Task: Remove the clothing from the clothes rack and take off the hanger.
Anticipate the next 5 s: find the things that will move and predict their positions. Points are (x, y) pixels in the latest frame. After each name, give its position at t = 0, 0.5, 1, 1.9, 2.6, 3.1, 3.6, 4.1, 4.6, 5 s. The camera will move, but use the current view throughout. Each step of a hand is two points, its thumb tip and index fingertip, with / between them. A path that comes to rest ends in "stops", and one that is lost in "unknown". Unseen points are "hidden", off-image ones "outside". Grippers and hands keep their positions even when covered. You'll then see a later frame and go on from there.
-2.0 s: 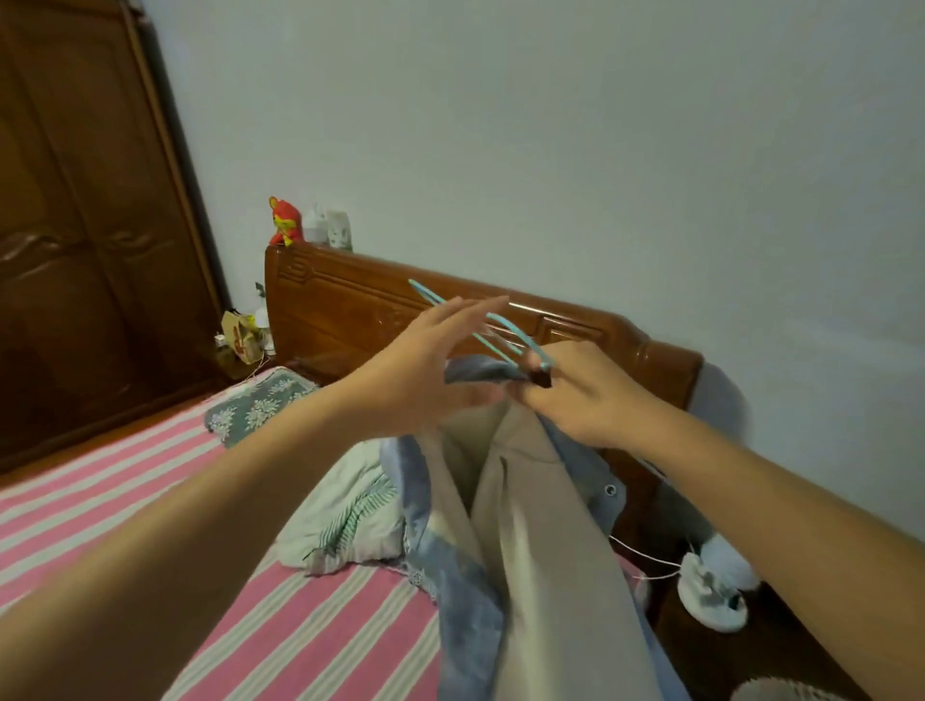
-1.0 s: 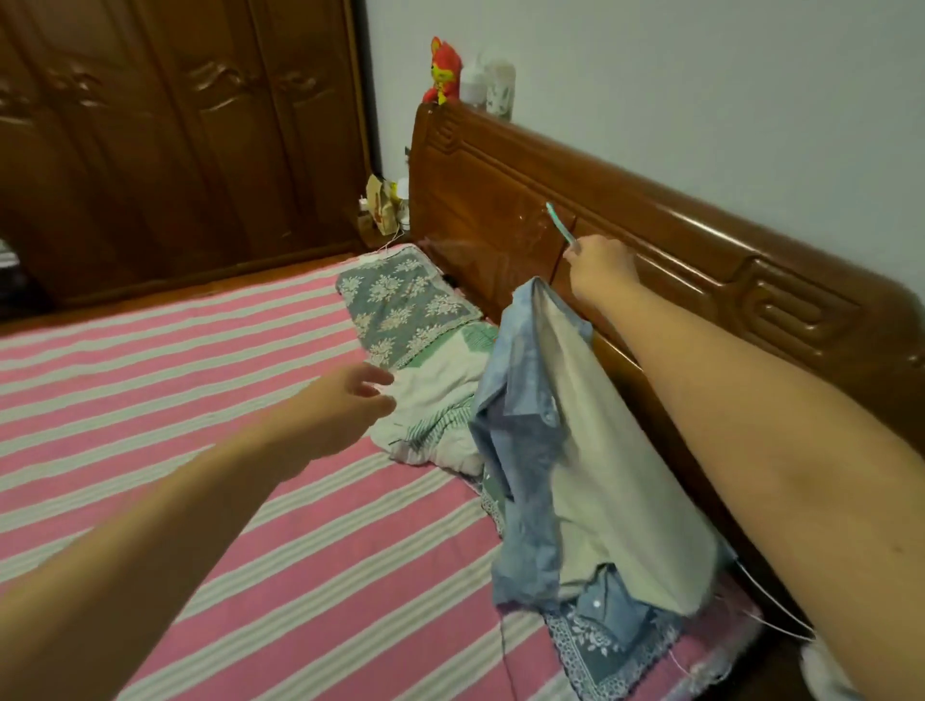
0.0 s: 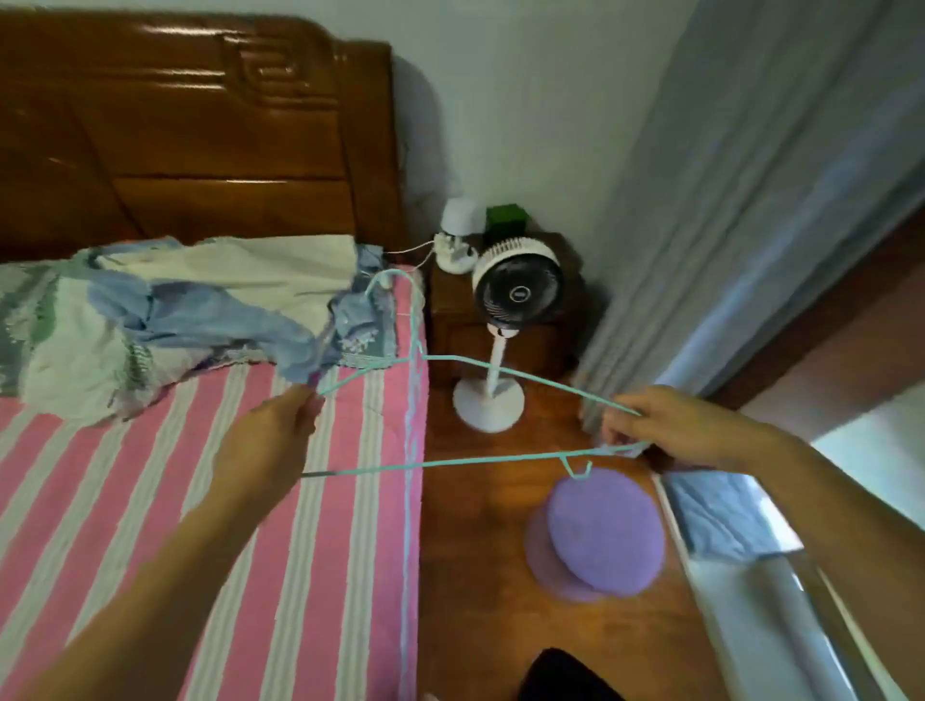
light teal wire hanger: (434, 397) outside hidden hidden hidden hidden hidden hidden hidden hidden
left hand: (311, 405)/(314, 417) outside unknown

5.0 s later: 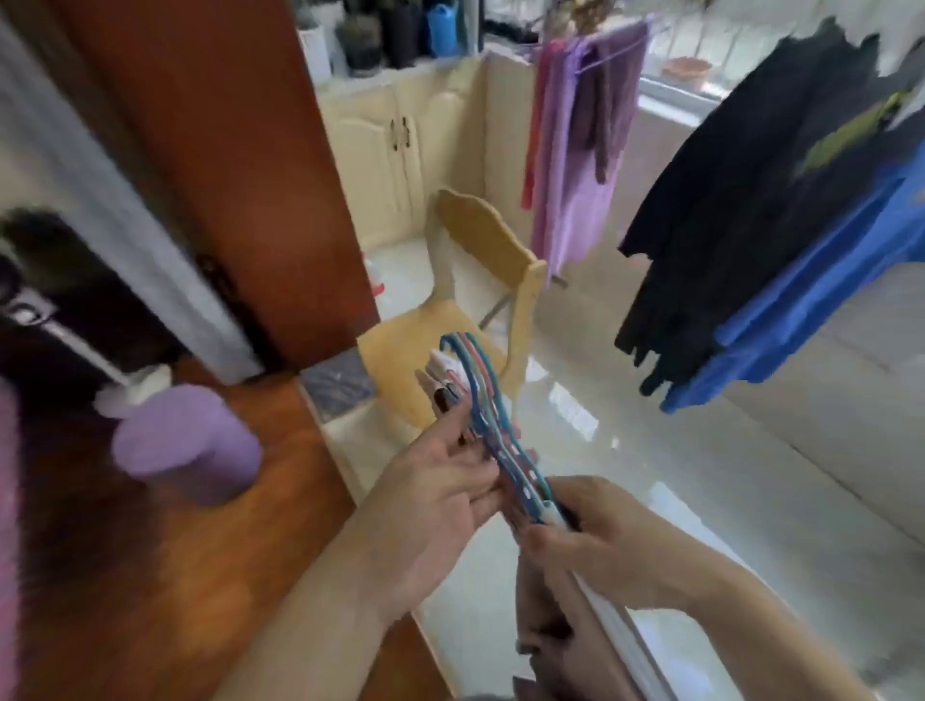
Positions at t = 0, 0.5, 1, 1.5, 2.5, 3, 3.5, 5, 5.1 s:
bunch of blue, pink and teal hangers: (496, 434) outside hidden hidden outside outside outside outside outside
white T-shirt with purple print: (629, 643) (202, 578) outside outside outside outside outside outside outside
pink graphic T-shirt: (571, 636) (33, 694) outside outside outside outside hidden outside outside
left hand: (510, 476)/(518, 400) outside outside unknown
right hand: (534, 534)/(552, 531) outside outside unknown

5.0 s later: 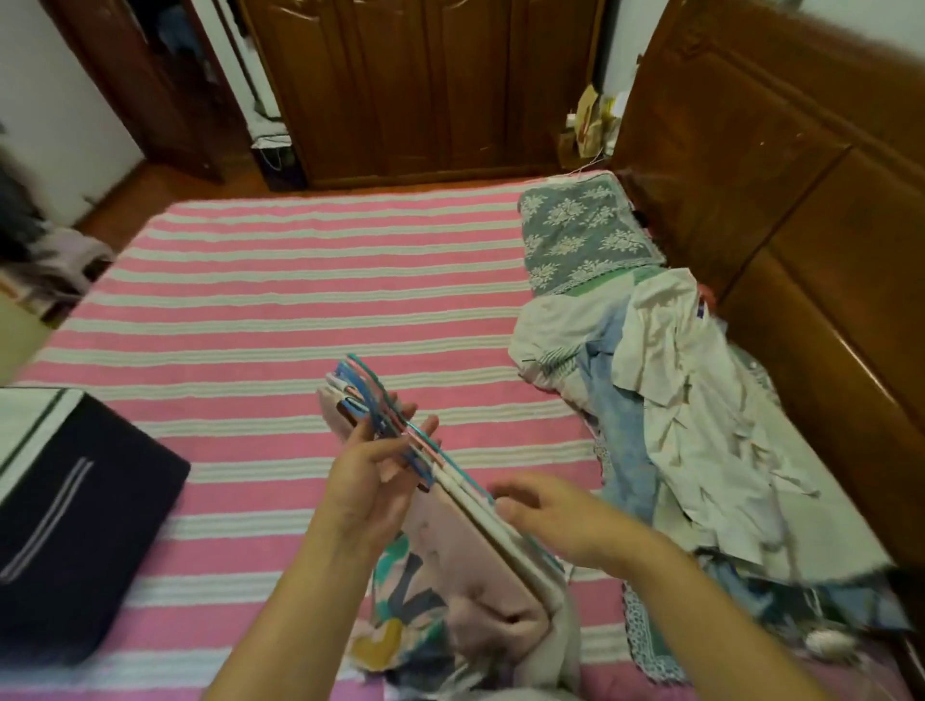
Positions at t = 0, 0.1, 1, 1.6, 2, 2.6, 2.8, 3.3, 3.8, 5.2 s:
bunch of blue, pink and teal hangers: (402, 434) (389, 426) (332, 469) (309, 438) (342, 437) (239, 474) (291, 442) (423, 344) (448, 402) (321, 475)
white T-shirt with black lettering: (549, 593) (549, 604) (480, 554) (562, 597) (474, 540) (498, 544) (533, 473) (882, 353) (729, 437) (688, 424)
white T-shirt: hidden hidden hidden (492, 622) (457, 645) (280, 572) (318, 571) (529, 526) (595, 574) (548, 596)
pink graphic T-shirt: (462, 593) (447, 588) (388, 641) (398, 590) (363, 585) (395, 441) (345, 445) (436, 465) (498, 529) (414, 581)
left hand: (413, 443)/(405, 399) (402, 433)/(397, 387) (305, 485)/(348, 435) (276, 409)/(305, 403) (304, 359)/(324, 378) (230, 442)/(246, 455) (298, 401)/(310, 416) (397, 280)/(441, 307) (416, 351)/(457, 365) (318, 451)/(321, 434)
right hand: (494, 504)/(481, 498) (474, 503)/(467, 513) (416, 527)/(416, 521) (523, 538)/(525, 539) (496, 556)/(495, 556) (556, 484)/(553, 492) (616, 346)/(610, 353) unknown

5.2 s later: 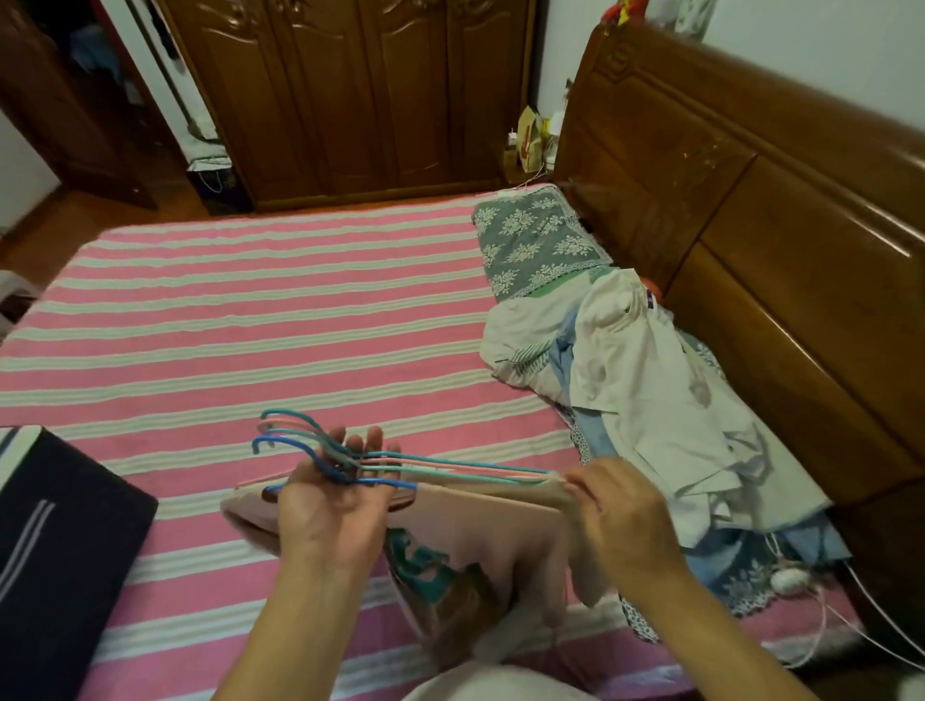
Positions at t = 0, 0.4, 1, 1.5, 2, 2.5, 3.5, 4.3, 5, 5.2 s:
bunch of blue, pink and teal hangers: (354, 463) (360, 484) (324, 499) (291, 556) (295, 539) (288, 524) (324, 524) (428, 342) (447, 282) (431, 147)
white T-shirt: (578, 542) (579, 562) (418, 523) (384, 611) (419, 571) (503, 536) (505, 548) (746, 248) (715, 369) (715, 369)
pink graphic T-shirt: (455, 549) (455, 558) (348, 597) outside (300, 601) (351, 530) (370, 549) (481, 451) (519, 424) (525, 357)
left hand: (350, 440)/(349, 425) (324, 461)/(322, 450) (317, 461)/(361, 468) (304, 536)/(306, 544) (283, 533)/(288, 543) (298, 492)/(307, 501) (319, 487)/(336, 508) (395, 275)/(414, 286) (430, 239)/(450, 230) (467, 141)/(455, 103)
right hand: (570, 477)/(569, 484) (600, 519)/(596, 527) (450, 616)/(441, 620) (379, 495)/(364, 489) (515, 445)/(512, 449) (598, 477)/(597, 481) (544, 566)/(550, 567) outside (518, 341)/(530, 324) (546, 202)/(549, 186)

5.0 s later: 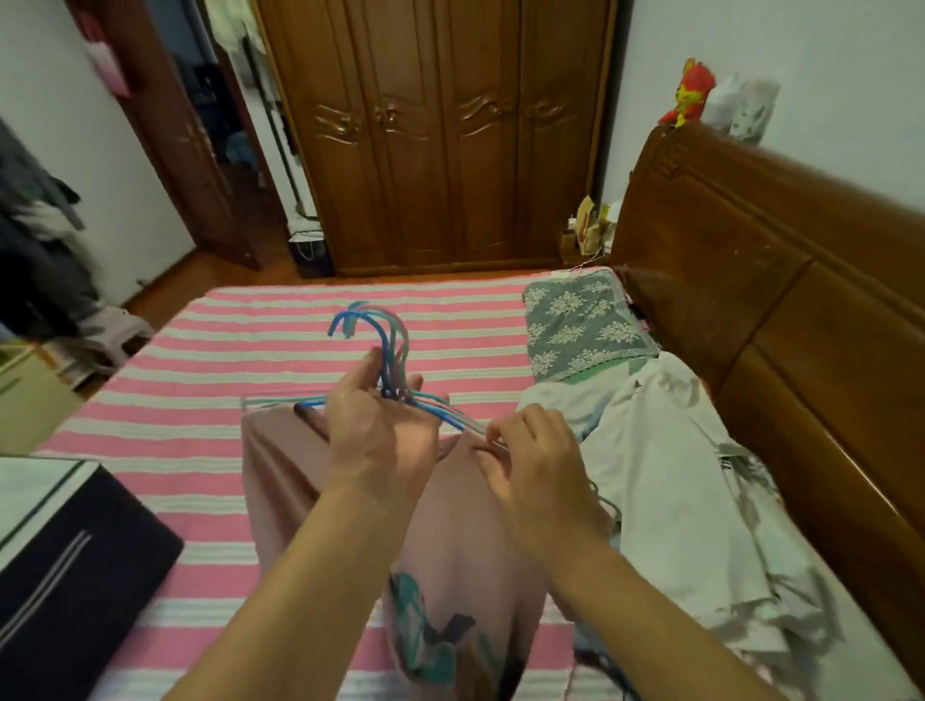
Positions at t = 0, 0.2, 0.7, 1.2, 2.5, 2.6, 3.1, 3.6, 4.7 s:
bunch of blue, pink and teal hangers: (397, 393) (377, 280) (358, 308) (458, 359) (450, 482) (435, 496) outside outside hidden
pink graphic T-shirt: (448, 549) (425, 492) (408, 495) (478, 583) (750, 448) (710, 477) hidden hidden hidden
left hand: (386, 352)/(406, 345) (411, 276)/(402, 244) (334, 282)/(342, 277) (395, 339)/(408, 341) (435, 439)/(441, 427) (423, 461)/(424, 447) (77, 699)/(92, 659) outside unknown
right hand: (476, 454)/(488, 438) (483, 332)/(489, 317) (533, 344)/(539, 344) (499, 511)/(494, 515) (699, 266)/(698, 250) (619, 356)/(611, 353) outside outside unknown

